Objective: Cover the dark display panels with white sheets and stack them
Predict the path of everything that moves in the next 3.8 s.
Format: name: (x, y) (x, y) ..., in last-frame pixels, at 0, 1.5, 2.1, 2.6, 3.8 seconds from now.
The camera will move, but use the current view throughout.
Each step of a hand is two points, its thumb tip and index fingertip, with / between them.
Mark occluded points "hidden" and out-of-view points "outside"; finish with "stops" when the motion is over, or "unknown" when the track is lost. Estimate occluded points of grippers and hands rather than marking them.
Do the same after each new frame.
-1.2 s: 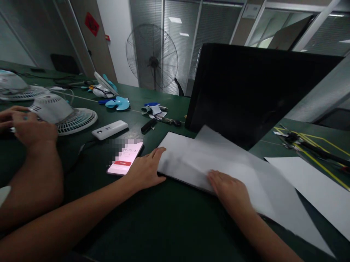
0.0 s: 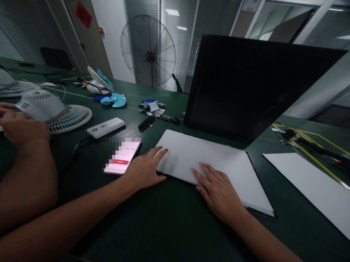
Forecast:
opaque white sheet: (314, 183) (239, 178) (208, 167) (224, 172) (200, 165)
translucent white film sheet: (211, 165) (176, 152) hidden hidden hidden
left hand: (164, 176)/(167, 149) (164, 178)/(167, 148) (161, 180)/(167, 158) (164, 177)/(167, 154) (163, 178)/(165, 153)
right hand: (198, 187)/(193, 170) (209, 181)/(211, 181) (202, 191)/(191, 182) (212, 188)/(197, 179) (198, 191)/(193, 170)

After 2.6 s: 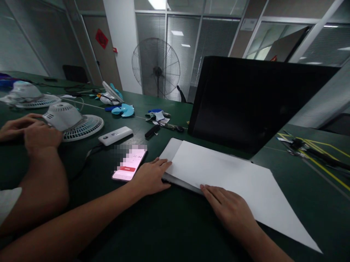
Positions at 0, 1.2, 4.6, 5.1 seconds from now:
flat display panel: (212, 178) (212, 178) (274, 229) (247, 211)
opaque white sheet: (227, 179) (208, 174) outside outside
translucent white film sheet: hidden hidden (283, 209) (279, 198)
translucent white film sheet: hidden hidden (319, 223) (309, 217)
left hand: (169, 185)/(172, 162) (169, 187)/(170, 161) (227, 195)/(242, 198) (203, 197)/(218, 194)
right hand: (217, 198)/(202, 188) (203, 201)/(198, 179) (334, 247)/(322, 235) (276, 220)/(272, 200)

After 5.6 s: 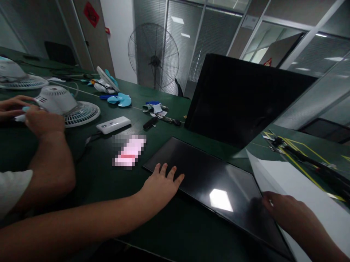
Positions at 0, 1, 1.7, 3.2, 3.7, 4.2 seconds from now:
flat display panel: (213, 182) (205, 157) (201, 158) (204, 161) stops
translucent white film sheet: (265, 178) hidden (292, 199) (200, 157) stops
left hand: (170, 186)/(183, 176) (169, 170)/(175, 167) (166, 170)/(172, 169) (166, 170)/(169, 152) stops

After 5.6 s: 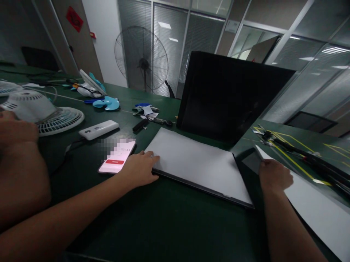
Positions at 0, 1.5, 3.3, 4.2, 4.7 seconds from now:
opaque white sheet: (309, 200) (202, 168) (201, 163) stops
translucent white film sheet: (253, 162) (253, 162) (269, 164) (218, 163) (208, 162)
left hand: (158, 174)/(160, 158) (157, 176)/(154, 160) (158, 176)/(159, 155) (158, 175)/(163, 143) (158, 176)/(161, 145)
right hand: (264, 162)/(265, 163) (177, 183)/(163, 177) (258, 164)/(257, 166) (190, 169)/(190, 156) (186, 177)/(192, 167)

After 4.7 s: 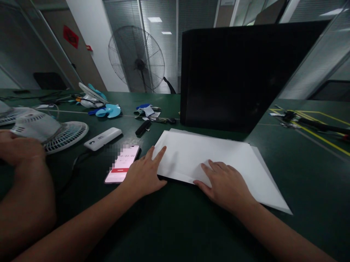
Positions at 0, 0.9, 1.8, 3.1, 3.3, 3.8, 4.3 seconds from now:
flat display panel: (212, 164) (212, 164) (212, 164) (318, 192) (327, 199) (303, 205) (214, 175)
opaque white sheet: (211, 162) (211, 162) (211, 163) outside outside outside outside
translucent white film sheet: (219, 162) (212, 162) (212, 162) (344, 189) outside (347, 168) (347, 168)
left hand: (165, 181)/(164, 147) (165, 181)/(161, 161) (165, 180)/(160, 163) (281, 174)/(273, 172) (286, 174)/(284, 170) (247, 191)/(259, 185) (167, 189)/(181, 174)
right hand: (195, 181)/(202, 166) (198, 186)/(199, 171) (200, 189)/(197, 175) (341, 217)/(340, 212) (329, 201)/(319, 183) (324, 178)/(314, 174) (299, 164)/(298, 166)

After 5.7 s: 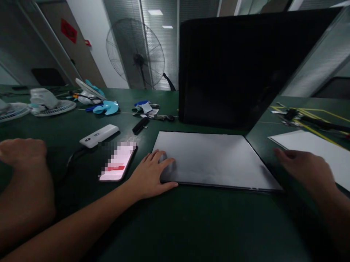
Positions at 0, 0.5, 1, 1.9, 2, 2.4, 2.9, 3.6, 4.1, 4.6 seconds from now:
opaque white sheet: (320, 151) outside (305, 185) (209, 161) (210, 161) (208, 159) stops
translucent white film sheet: (348, 168) (348, 168) (348, 168) (348, 168) (348, 168) (348, 168) outside (240, 164) (215, 157) (204, 155)
left hand: (176, 185)/(175, 160) (175, 185)/(174, 161) (173, 174)/(172, 158) (157, 161)/(163, 153) (157, 158)/(163, 152) (162, 165)/(165, 153) (164, 168)/(165, 156) (165, 159)/(160, 149) (162, 164)/(165, 156) (165, 165)/(163, 153)
right hand: (275, 150)/(282, 156) (305, 161)/(306, 161) (235, 165)/(238, 169) (262, 152)/(264, 154) (260, 153)/(263, 155) (262, 152)/(262, 154) (301, 161)/(302, 158) (212, 179)/(206, 173) unknown

